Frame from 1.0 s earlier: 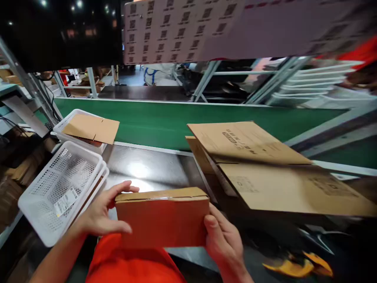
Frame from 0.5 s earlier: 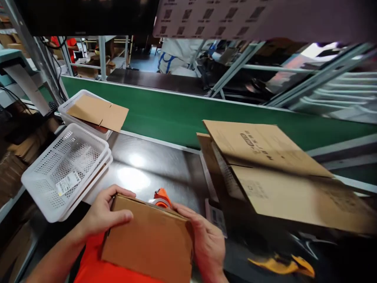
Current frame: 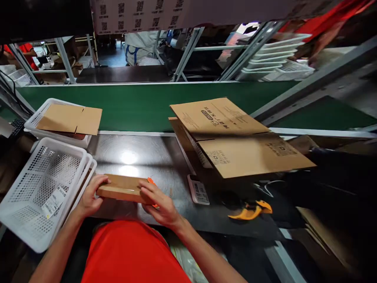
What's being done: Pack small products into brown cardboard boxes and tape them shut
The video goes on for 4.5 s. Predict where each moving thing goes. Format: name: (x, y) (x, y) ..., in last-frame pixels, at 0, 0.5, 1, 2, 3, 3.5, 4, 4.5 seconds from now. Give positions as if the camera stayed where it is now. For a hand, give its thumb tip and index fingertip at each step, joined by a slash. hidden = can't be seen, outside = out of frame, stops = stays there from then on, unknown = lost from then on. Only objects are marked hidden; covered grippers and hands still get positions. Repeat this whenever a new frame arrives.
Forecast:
small brown cardboard box: (125, 189) (126, 193) (124, 185) (126, 192) (133, 194) (137, 195) (128, 192) (126, 191)
orange tape dispenser: (153, 187) (152, 198) (154, 204) (135, 198) (153, 214) (149, 212) (157, 223) (155, 220)
left hand: (103, 197)/(109, 183) (114, 196)/(116, 193) (134, 187)/(136, 195) (118, 174)/(116, 178) unknown
right hand: (145, 203)/(137, 192) (157, 197)/(158, 189) (162, 211)/(158, 191) (139, 205)/(135, 193) (156, 221)/(151, 208) (153, 222)/(148, 207) (161, 236)/(155, 218) (158, 231)/(153, 214)

